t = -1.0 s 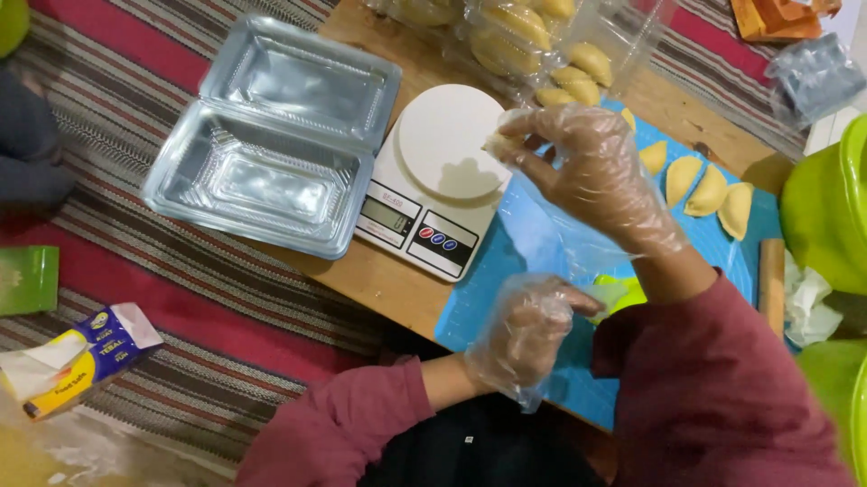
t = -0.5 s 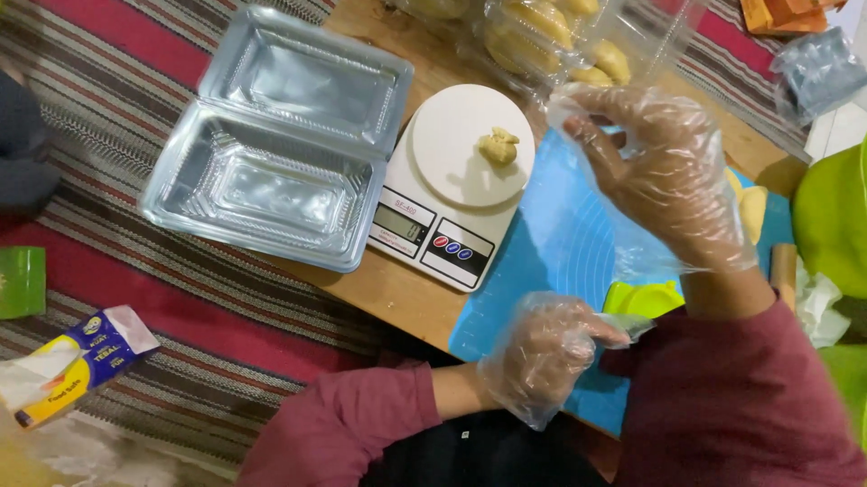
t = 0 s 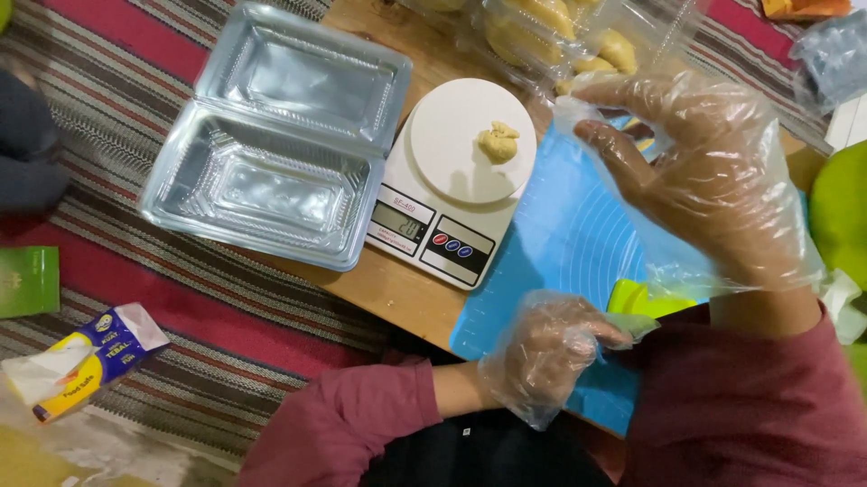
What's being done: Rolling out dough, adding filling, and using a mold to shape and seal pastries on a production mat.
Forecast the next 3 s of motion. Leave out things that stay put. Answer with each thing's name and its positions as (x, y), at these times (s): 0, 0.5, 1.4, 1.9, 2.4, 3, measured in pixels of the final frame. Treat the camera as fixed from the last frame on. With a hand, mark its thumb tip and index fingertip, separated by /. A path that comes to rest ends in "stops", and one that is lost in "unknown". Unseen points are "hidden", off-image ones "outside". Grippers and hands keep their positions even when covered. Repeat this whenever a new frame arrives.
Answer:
small piece of dough: (497, 142) (499, 145) hidden hidden (824, 342) hidden
left hand: (601, 343)/(621, 343) (580, 341)/(634, 343) (756, 325)/(747, 324) outside outside/(853, 324) (713, 309)/(696, 284)
right hand: (579, 122)/(588, 88) (483, 172)/(490, 119) outside outside outside outside

